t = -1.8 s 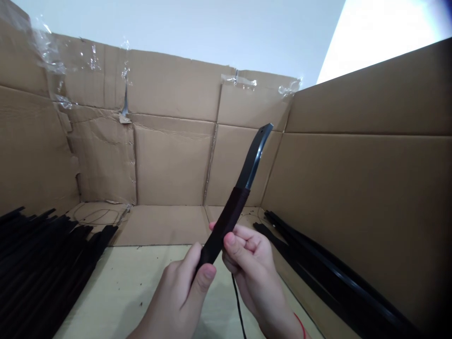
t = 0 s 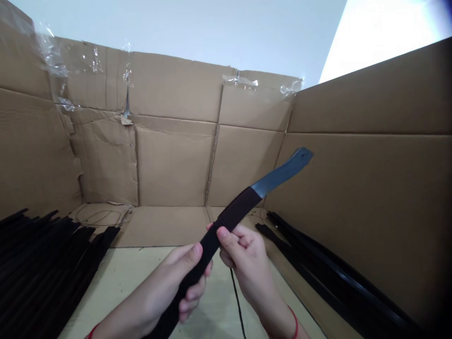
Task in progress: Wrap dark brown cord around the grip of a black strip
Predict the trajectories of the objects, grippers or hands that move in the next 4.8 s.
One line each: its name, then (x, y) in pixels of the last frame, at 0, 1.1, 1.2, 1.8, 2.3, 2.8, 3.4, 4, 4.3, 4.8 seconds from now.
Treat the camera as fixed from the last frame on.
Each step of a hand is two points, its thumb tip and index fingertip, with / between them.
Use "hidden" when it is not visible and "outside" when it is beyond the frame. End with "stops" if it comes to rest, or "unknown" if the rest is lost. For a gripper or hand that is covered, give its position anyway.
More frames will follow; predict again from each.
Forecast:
curved black strip with cord-wrapped grip: (219, 229) (213, 224) (211, 230) (222, 222) (220, 220) (214, 220) (209, 226) (218, 231) (217, 234) (211, 222)
dark brown cord: (236, 294) (226, 296) (225, 300) (232, 296) (235, 300) (228, 298) (224, 297) (227, 306) (229, 305) (223, 299)
left hand: (206, 240)/(208, 267) (204, 240)/(197, 262) (201, 235)/(202, 265) (196, 235)/(198, 268) (210, 246)/(203, 265) (200, 236)/(203, 266) (200, 236)/(203, 269) (198, 235)/(205, 282) (200, 237)/(206, 275) (205, 244)/(202, 261)
right hand: (217, 224)/(206, 230) (210, 226)/(206, 234) (209, 228)/(197, 227) (214, 227)/(208, 235) (213, 227)/(206, 239) (205, 230)/(198, 238) (203, 231)/(197, 239) (201, 250)/(194, 247) (198, 241)/(197, 251) (204, 233)/(198, 240)

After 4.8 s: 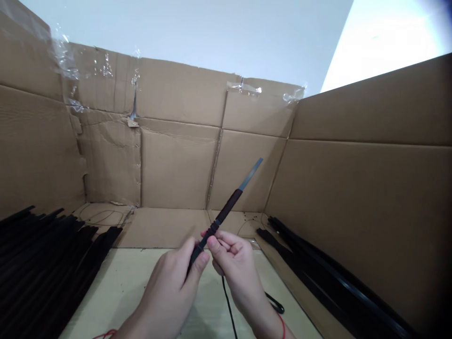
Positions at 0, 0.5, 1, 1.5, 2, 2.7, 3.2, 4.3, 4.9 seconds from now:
curved black strip with cord-wrapped grip: (215, 224) (221, 229) (214, 226) (212, 230) (212, 225) (209, 231) (210, 228) (219, 232) (214, 226)
dark brown cord: (227, 299) (235, 302) (230, 302) (224, 301) (222, 298) (229, 302) (233, 310) (230, 306) (230, 297)
left hand: (210, 245)/(206, 262) (208, 239)/(213, 273) (207, 241)/(207, 265) (205, 238)/(205, 270) (203, 232)/(204, 260) (202, 235)/(209, 268) (204, 234)/(203, 264) (202, 235)/(206, 273) (207, 236)/(203, 263)
right hand: (210, 234)/(203, 241) (212, 241)/(200, 237) (204, 237)/(206, 251) (208, 233)/(200, 245) (206, 235)/(205, 253) (205, 237)/(203, 254) (202, 236)/(199, 244) (207, 247)/(196, 240) (211, 230)/(201, 238)

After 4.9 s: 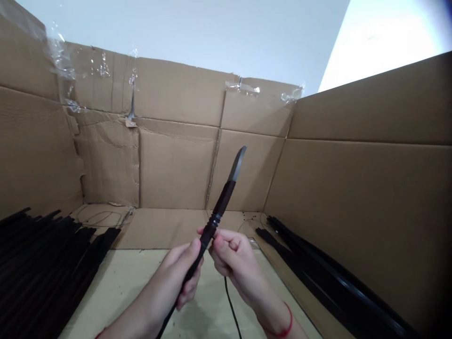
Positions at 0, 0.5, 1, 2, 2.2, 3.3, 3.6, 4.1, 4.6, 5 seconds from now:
dark brown cord: (230, 299) (229, 300) (232, 302) (231, 297) (225, 297) (232, 308) (232, 309) (226, 303) (235, 317) (235, 313)
left hand: (206, 237)/(202, 264) (202, 232)/(205, 261) (208, 240)/(207, 270) (199, 230)/(208, 259) (201, 231)/(201, 256) (200, 239)/(206, 278) (199, 233)/(201, 270) (195, 230)/(202, 275) (200, 236)/(207, 274) (203, 240)/(200, 283)
right hand: (209, 231)/(200, 239) (208, 233)/(204, 246) (205, 242)/(198, 250) (207, 231)/(201, 240) (205, 234)/(195, 237) (211, 241)/(208, 264) (205, 235)/(204, 252) (207, 239)/(203, 255) (205, 238)/(198, 246) (205, 237)/(202, 245)

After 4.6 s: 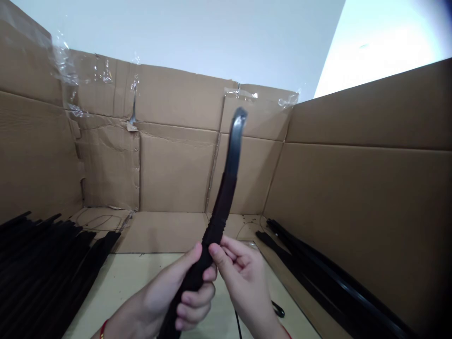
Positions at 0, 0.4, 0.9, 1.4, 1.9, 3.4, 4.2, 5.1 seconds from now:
dark brown cord: (237, 320) (237, 316) (241, 314) (253, 322) (242, 335) (232, 311) (231, 304) (231, 297)
left hand: (201, 240)/(208, 278) (204, 244)/(201, 287) (200, 245)/(196, 291) (202, 246)/(198, 297) (198, 239)/(206, 250) (207, 247)/(211, 283) (205, 241)/(210, 281) (207, 242)/(206, 264)
right hand: (207, 242)/(200, 250) (207, 240)/(203, 249) (210, 241)/(205, 245) (211, 243)/(220, 266) (200, 251)/(199, 270) (217, 249)/(196, 248) (210, 247)/(198, 241) (209, 240)/(203, 255)

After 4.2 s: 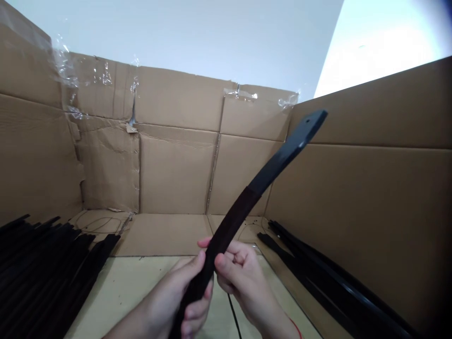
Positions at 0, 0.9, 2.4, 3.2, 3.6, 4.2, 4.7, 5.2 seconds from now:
curved black strip with cord-wrapped grip: (221, 239) (210, 236) (206, 247) (215, 232) (216, 228) (206, 238) (220, 227) (210, 240)
dark brown cord: (232, 309) (232, 302) (229, 323) (230, 318) (232, 321) (229, 316) (239, 335) (234, 318)
left hand: (205, 244)/(210, 285) (207, 244)/(206, 267) (202, 242)/(205, 279) (202, 242)/(201, 269) (200, 242)/(206, 275) (204, 244)/(205, 273) (206, 248)/(209, 280) (201, 244)/(205, 282)
right hand: (210, 250)/(198, 244) (209, 242)/(203, 258) (205, 251)/(197, 259) (207, 247)/(196, 248) (206, 248)/(201, 260) (209, 240)/(208, 263) (208, 246)/(200, 247) (206, 247)/(203, 266)

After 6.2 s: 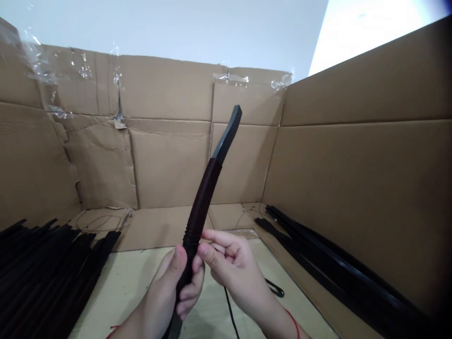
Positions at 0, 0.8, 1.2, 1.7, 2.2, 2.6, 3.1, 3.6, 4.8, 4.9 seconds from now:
curved black strip with cord-wrapped grip: (194, 228) (213, 226) (203, 226) (204, 227) (209, 220) (206, 222) (199, 223) (205, 226) (208, 223) (204, 226)
dark brown cord: (229, 303) (224, 295) (221, 295) (223, 295) (232, 312) (227, 308) (219, 298) (222, 291) (226, 293) (223, 297)
left hand: (181, 240)/(196, 272) (195, 231)/(203, 270) (194, 231)/(202, 265) (187, 227)/(203, 261) (193, 231)/(205, 274) (191, 236)/(195, 289) (188, 231)/(185, 289) (199, 235)/(202, 285) (191, 229)/(207, 274) (192, 230)/(207, 274)
right hand: (197, 241)/(186, 241) (194, 240)/(190, 247) (195, 237)/(191, 251) (193, 242)/(192, 257) (194, 241)/(190, 243) (195, 247)/(201, 262) (198, 246)/(191, 257) (199, 238)/(189, 242) (193, 240)/(195, 256) (196, 233)/(203, 257)

